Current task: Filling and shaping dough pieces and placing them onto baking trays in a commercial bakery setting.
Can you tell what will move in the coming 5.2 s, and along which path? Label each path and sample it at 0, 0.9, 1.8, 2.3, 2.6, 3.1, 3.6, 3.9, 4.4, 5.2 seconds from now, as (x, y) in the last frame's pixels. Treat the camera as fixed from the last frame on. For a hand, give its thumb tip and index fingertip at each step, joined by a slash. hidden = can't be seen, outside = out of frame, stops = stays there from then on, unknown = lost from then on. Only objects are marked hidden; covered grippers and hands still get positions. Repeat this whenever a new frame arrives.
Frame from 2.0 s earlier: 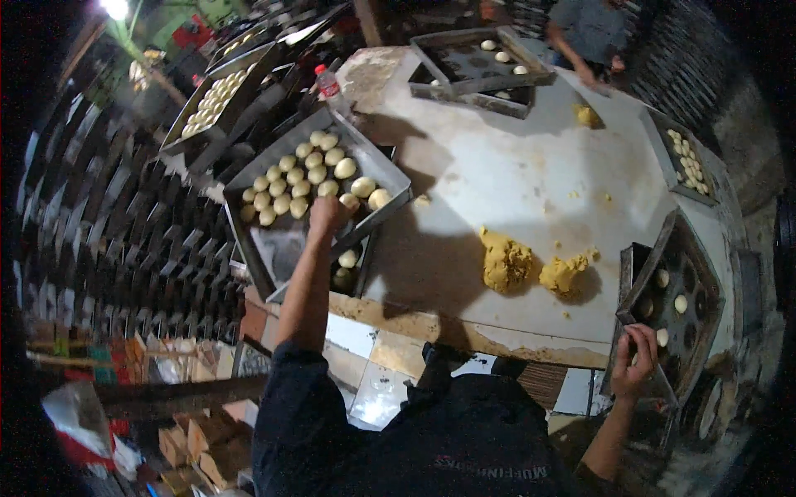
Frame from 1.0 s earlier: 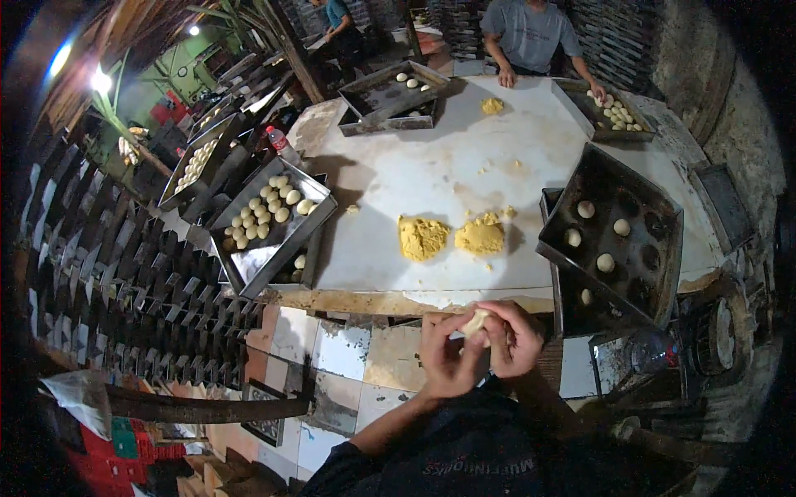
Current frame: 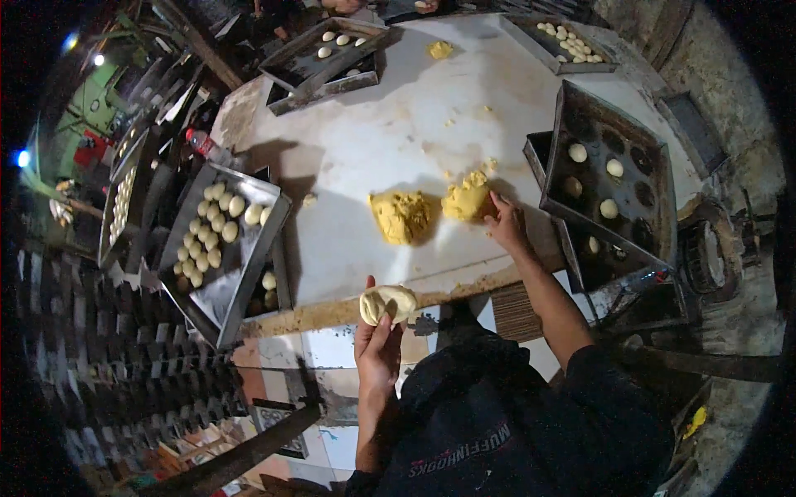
pale dough ball: (387, 303) (394, 251) (327, 448) (443, 408) (579, 330) (629, 259) (629, 188) (643, 188) stops
pale dough ball: (230, 231) (230, 231) (230, 231) (230, 231) (230, 231) (230, 231) (230, 231) (230, 231) (212, 235) (521, 303)
left hand: (386, 318)/(381, 290) (394, 257)/(392, 238) (340, 457)/(302, 456) (461, 443)/(450, 397) (643, 318)/(607, 249) (639, 273)/(636, 256) (492, 275)/(482, 259) (306, 284)/(299, 278) (229, 217)/(218, 222) (524, 316)/(506, 290)
right hand: (490, 216)/(493, 199) (425, 247)/(422, 231) (333, 481)/(306, 465) (475, 427)/(473, 420) (623, 328)/(625, 313) (650, 255)/(649, 246) (620, 196)/(623, 173) (653, 185)/(660, 173) (590, 212)/(592, 206) (523, 304)/(510, 279)

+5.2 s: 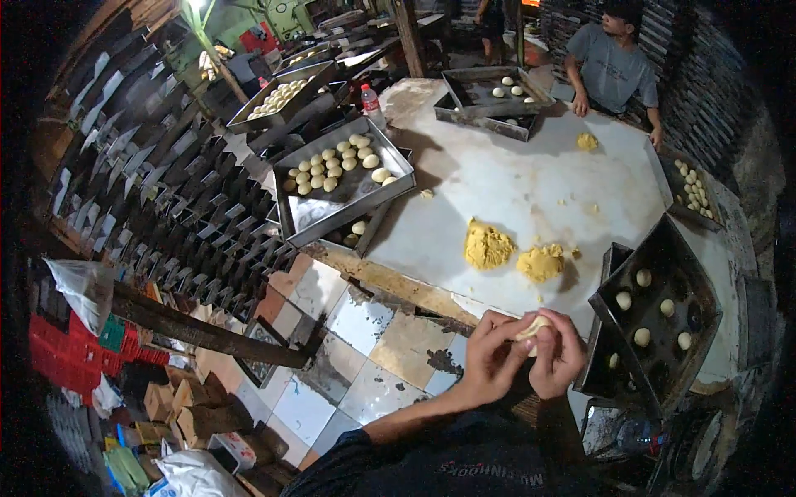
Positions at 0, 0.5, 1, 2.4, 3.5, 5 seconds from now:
pale dough ball: (534, 331) (380, 349) (434, 310) (377, 307) (520, 377) (664, 368)
left hand: (530, 342)/(530, 313) (380, 352)/(398, 350) (417, 309)/(435, 302) (375, 322)/(366, 284) (541, 406)/(518, 330) (336, 180)/(325, 185)
right hand: (534, 332)/(537, 311) (392, 331)/(391, 321) (555, 289)/(564, 281) (389, 319)/(390, 310) (520, 404)/(538, 394) (612, 333)/(619, 329)

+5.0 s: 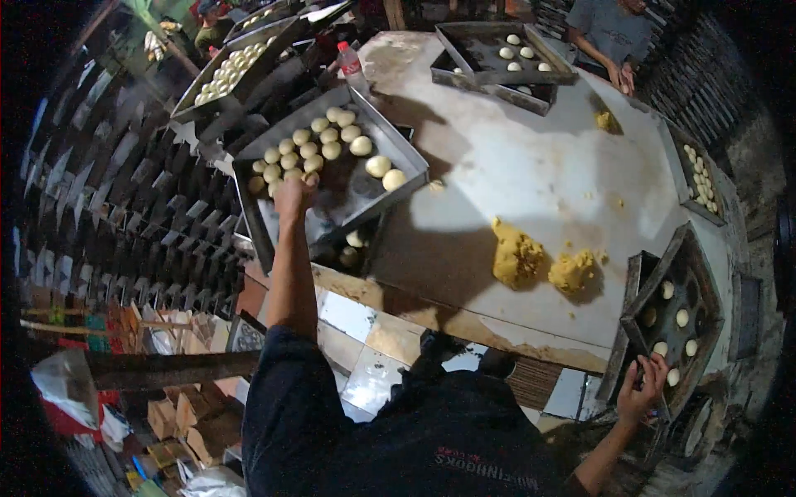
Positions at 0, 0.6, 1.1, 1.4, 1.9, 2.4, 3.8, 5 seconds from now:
pale dough ball: (308, 179) (476, 281) (590, 398) (497, 416) (423, 389) (527, 314) (325, 434) (642, 402)
left hand: (314, 180)/(299, 186) (478, 289)/(468, 276) (569, 380)/(574, 357) (509, 417)/(510, 384) (406, 377)/(424, 373) (514, 313)/(513, 295) (334, 440)/(335, 406) (668, 418)/(666, 378)
right hand: (642, 365)/(647, 358) (555, 332)/(551, 320) (607, 399)/(607, 368) (520, 372)/(501, 378) (459, 340)/(460, 333) (586, 282)/(590, 271) (348, 435)/(347, 423) (645, 411)/(647, 401)

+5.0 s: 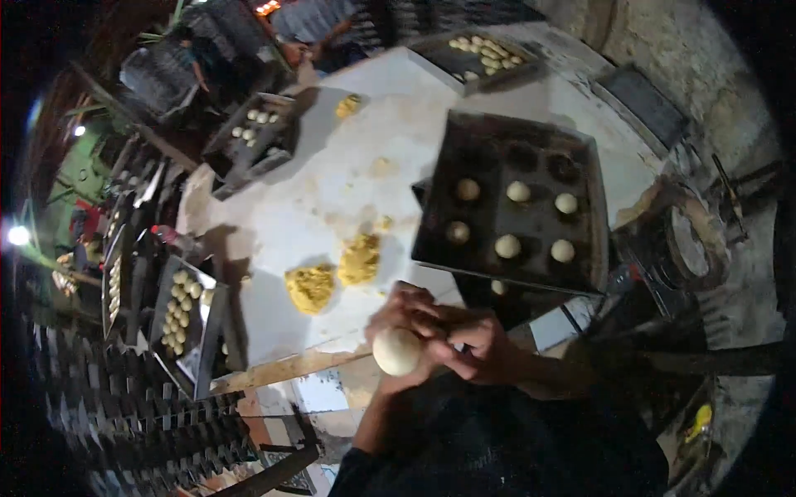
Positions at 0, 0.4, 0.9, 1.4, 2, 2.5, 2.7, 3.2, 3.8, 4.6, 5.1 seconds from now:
pale dough ball: (397, 350) (497, 266) (516, 158) stops
pale dough ball: (183, 331) (183, 331) (183, 331) (183, 331) (207, 308) (334, 347) (360, 375) (276, 433) (288, 367) (301, 310) (236, 438)
left hand: (455, 348)/(428, 303) (512, 283)/(508, 274) (349, 357)/(336, 347) (190, 332)/(189, 331) (218, 312)/(205, 304) (349, 358)/(346, 335) (360, 377)/(359, 358) (272, 432)/(283, 421) (284, 375)/(290, 350) (300, 315)/(305, 300) (246, 446)/(238, 415)
right hand: (434, 351)/(426, 339) (502, 265)/(495, 250) (514, 170)/(509, 150) (493, 229)/(492, 210) (467, 309)/(471, 299) (355, 376)/(341, 340) (364, 373)/(356, 351) (271, 414)/(271, 402) (391, 267)/(393, 256) (325, 307)/(322, 291) (253, 440)/(243, 435)

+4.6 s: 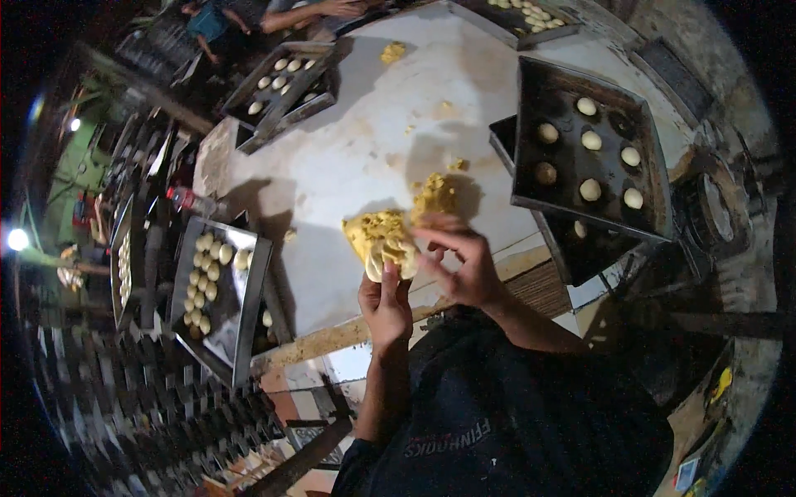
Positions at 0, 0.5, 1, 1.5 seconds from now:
pale dough ball: (391, 260) (316, 434) (333, 496) (396, 464)
left hand: (387, 266)/(388, 248) (325, 443)/(303, 404) (354, 483)/(323, 482) (420, 467)/(370, 437)
right hand: (425, 253)/(419, 234) (338, 435)/(328, 432) outside/(338, 491) (433, 460)/(417, 463)

